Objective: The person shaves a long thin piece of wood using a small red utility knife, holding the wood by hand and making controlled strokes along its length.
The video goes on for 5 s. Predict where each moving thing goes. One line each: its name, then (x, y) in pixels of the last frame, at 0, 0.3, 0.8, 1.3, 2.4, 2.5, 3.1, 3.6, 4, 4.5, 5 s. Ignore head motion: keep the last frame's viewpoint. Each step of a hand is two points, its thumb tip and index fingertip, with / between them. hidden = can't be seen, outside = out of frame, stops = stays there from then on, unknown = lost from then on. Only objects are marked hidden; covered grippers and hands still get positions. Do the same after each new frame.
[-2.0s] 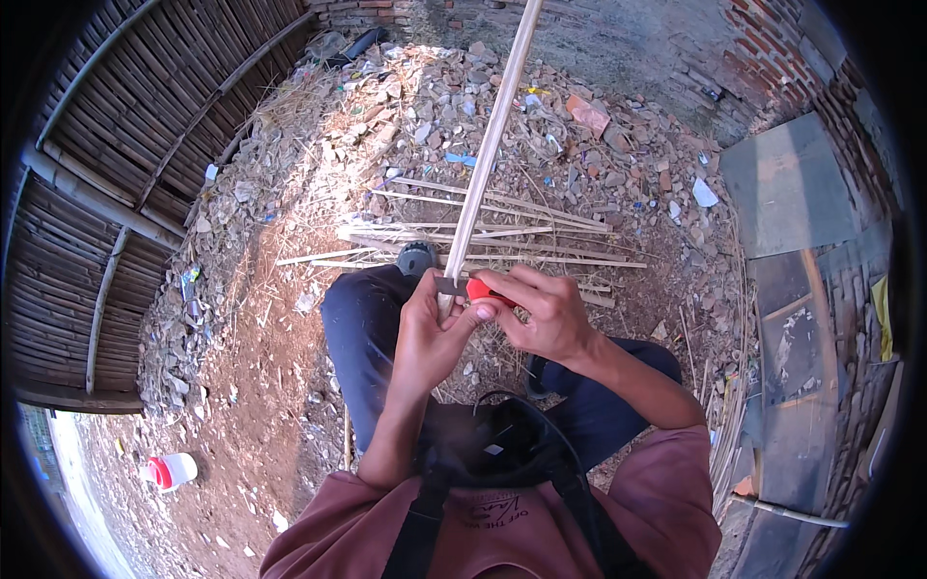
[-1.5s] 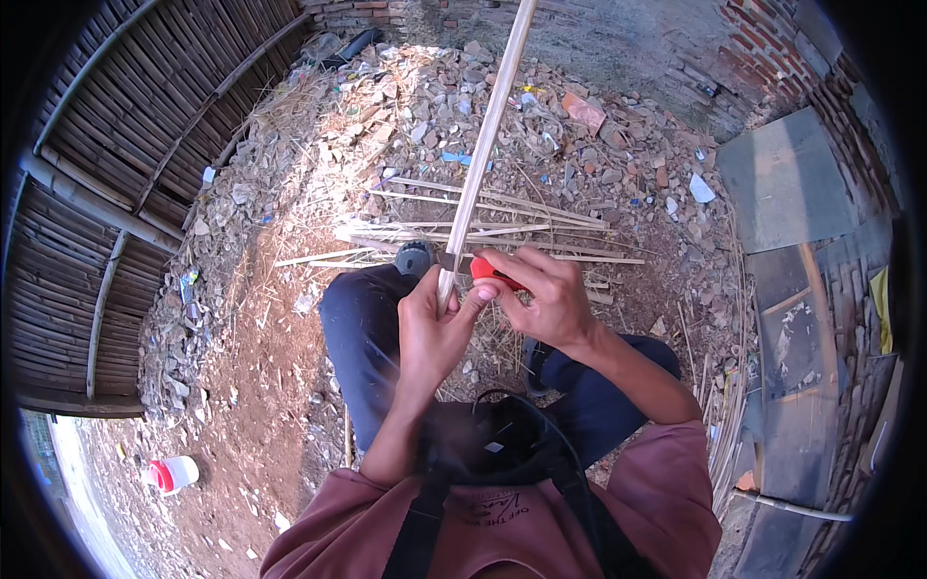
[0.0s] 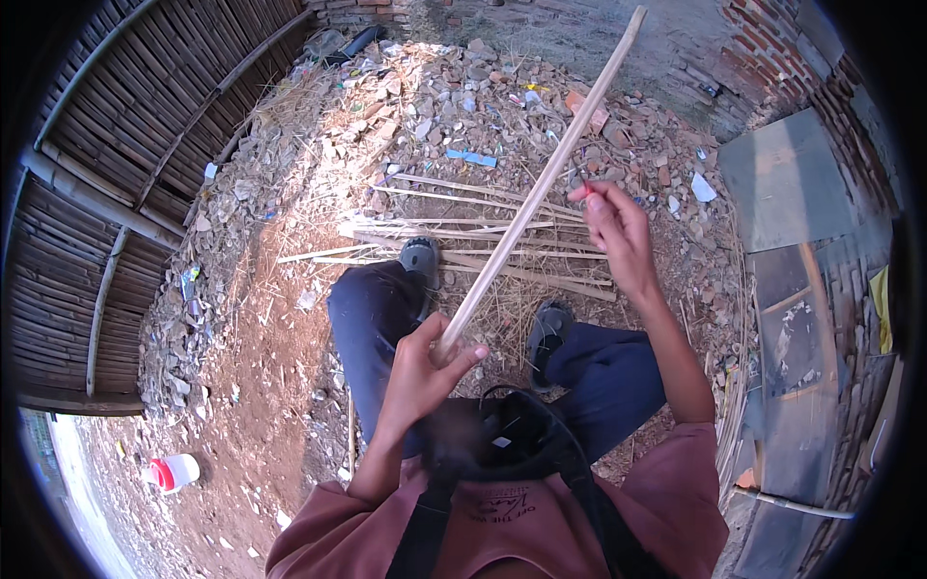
long thin wooden strip: (545, 182) (552, 164) (559, 166) (550, 165) (540, 158) (540, 156) (538, 156) (534, 155) (564, 166) (513, 167) (529, 183)
red utility knife: (588, 190) (500, 314) (497, 321) (496, 317) (504, 293) (503, 290) (505, 284) (508, 281) (588, 185) (687, 122) (572, 215)
left hand: (485, 351)/(457, 348) (511, 343)/(482, 323) (507, 336)/(474, 303) (503, 332)/(475, 309) (514, 309)/(476, 316) (515, 310)/(474, 317) (507, 320)/(464, 326) (510, 321)/(468, 327) (494, 352)/(461, 360) (445, 339)/(438, 362) (446, 310)/(462, 362)
right hand: (588, 199)/(574, 200) (493, 331)/(500, 307) (491, 336)/(496, 312) (494, 332)/(497, 306) (498, 310)/(507, 285) (499, 308)/(507, 283) (506, 298)/(510, 277) (514, 282)/(521, 261) (584, 191)/(588, 183) (681, 124)/(680, 124) (547, 226)/(530, 204)

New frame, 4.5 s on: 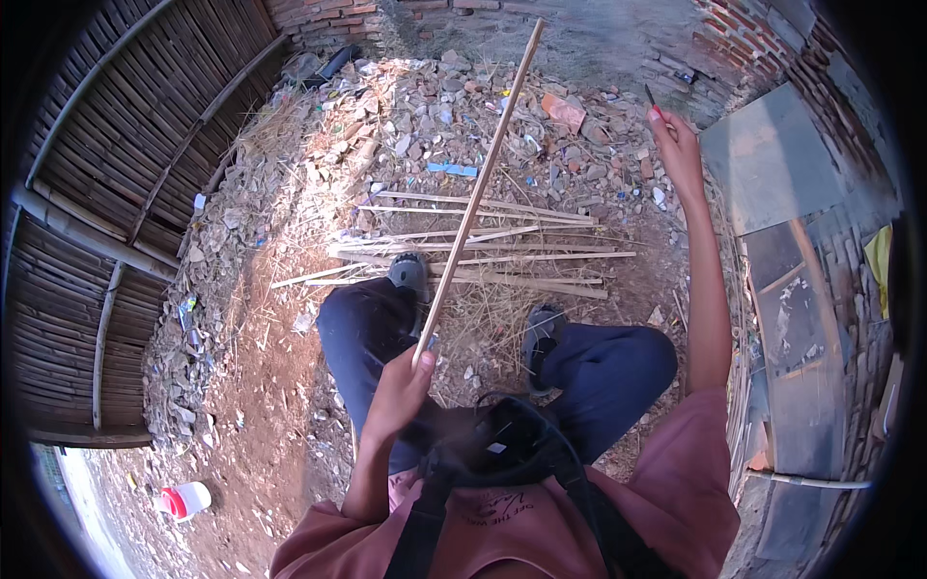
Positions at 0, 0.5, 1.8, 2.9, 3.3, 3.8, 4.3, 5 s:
long thin wooden strip: (484, 177) (499, 191) (506, 170) (504, 172) (500, 171) (507, 168) (513, 169) (509, 189)
red utility knife: (658, 111) (543, 219) (490, 310) (476, 315) (477, 306) (480, 298) (503, 256) (539, 198)
left hand: (430, 351)/(427, 374) (428, 323)/(448, 372) (476, 338)/(462, 318) (477, 329)/(462, 320) (474, 322)/(463, 313) (476, 310)/(450, 330) (471, 321)/(438, 349) (451, 351)/(425, 372)
right hand: (651, 115)/(651, 115) (518, 232)/(501, 212) (479, 328)/(485, 303) (472, 330)/(475, 308) (470, 326)/(477, 303) (472, 316)/(481, 292) (497, 270)/(504, 252) (533, 206)/(535, 198)

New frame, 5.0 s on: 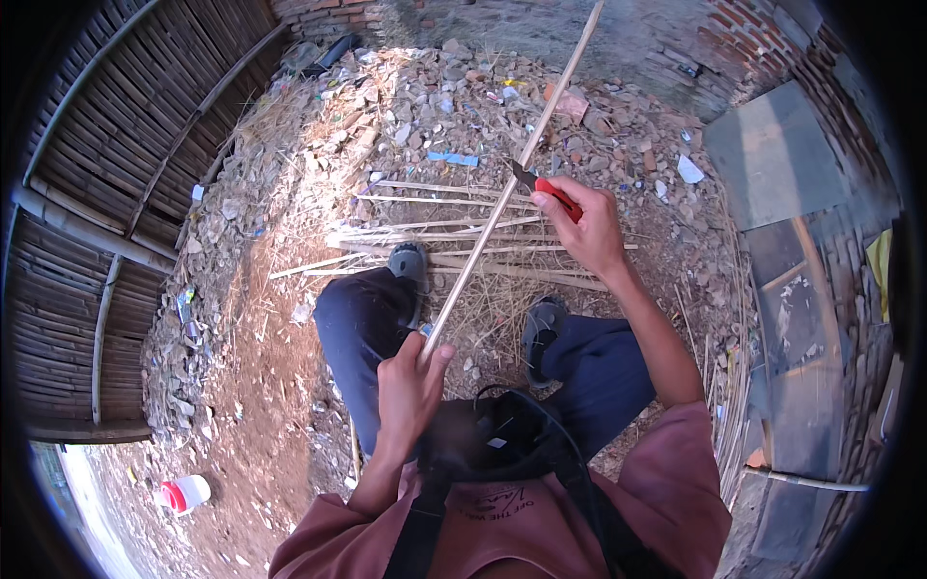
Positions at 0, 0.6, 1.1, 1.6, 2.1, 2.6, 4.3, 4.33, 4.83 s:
long thin wooden strip: (514, 178) (501, 205) (497, 164) (544, 166) (512, 168) (479, 164) (487, 165) (485, 166) (488, 174)
red utility knife: (545, 188) (653, 139) (519, 227) (532, 232) (498, 270) (484, 296) (483, 282) (483, 283) (499, 247)
left hand: (452, 343)/(425, 365) (420, 376)/(407, 399) (430, 319)/(428, 345) (456, 312)/(464, 351) (442, 301)/(466, 344) (490, 348)/(457, 333) (480, 321)/(451, 346) (480, 322)/(451, 347) (475, 348)/(445, 371)
right hand: (538, 196)/(540, 188) (647, 138)/(641, 146) (515, 236)/(520, 223) (500, 256)/(499, 239) (490, 287)/(490, 265) (477, 316)/(481, 293) (476, 299)/(482, 275) (476, 299)/(482, 274) (493, 259)/(499, 239)

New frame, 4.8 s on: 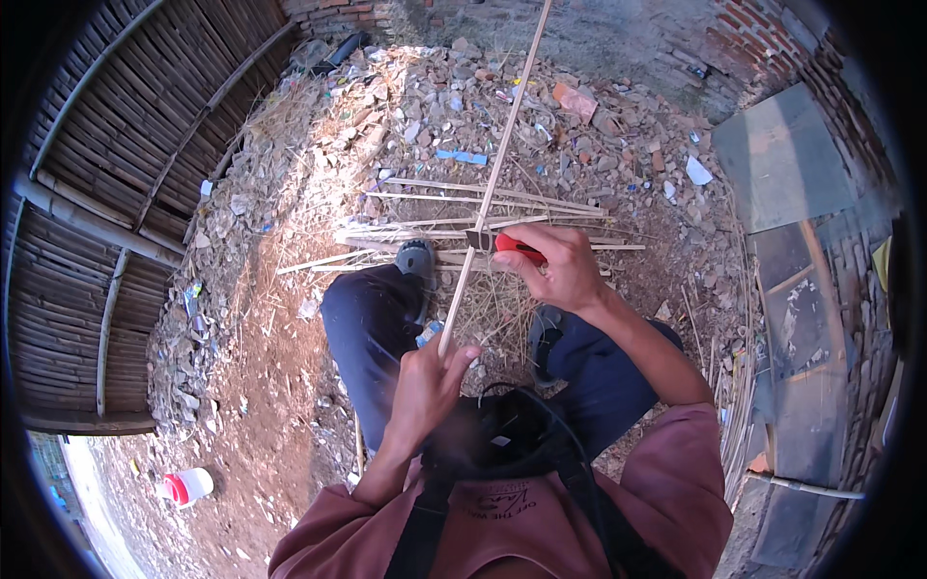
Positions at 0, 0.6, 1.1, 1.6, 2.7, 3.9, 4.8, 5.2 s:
long thin wooden strip: (495, 171) (549, 213) (541, 214) (527, 169) (513, 159) (502, 154) (506, 153) (512, 151)
red utility knife: (505, 243) (612, 128) (613, 196) (601, 165) (478, 302) (477, 292) (483, 274) (487, 270)
left hand: (481, 344)/(451, 366) (483, 400)/(461, 408) (472, 380)/(456, 387) (458, 316)/(470, 335) (490, 324)/(460, 295) (486, 307)/(459, 295) (485, 290)/(455, 307) (483, 293)/(452, 310)
right hand: (499, 256)/(506, 236) (605, 132)/(605, 130) (605, 203)/(613, 199) (597, 180)/(586, 166) (475, 322)/(478, 296) (481, 309)/(477, 283) (480, 290)/(481, 267) (485, 286)/(484, 266)

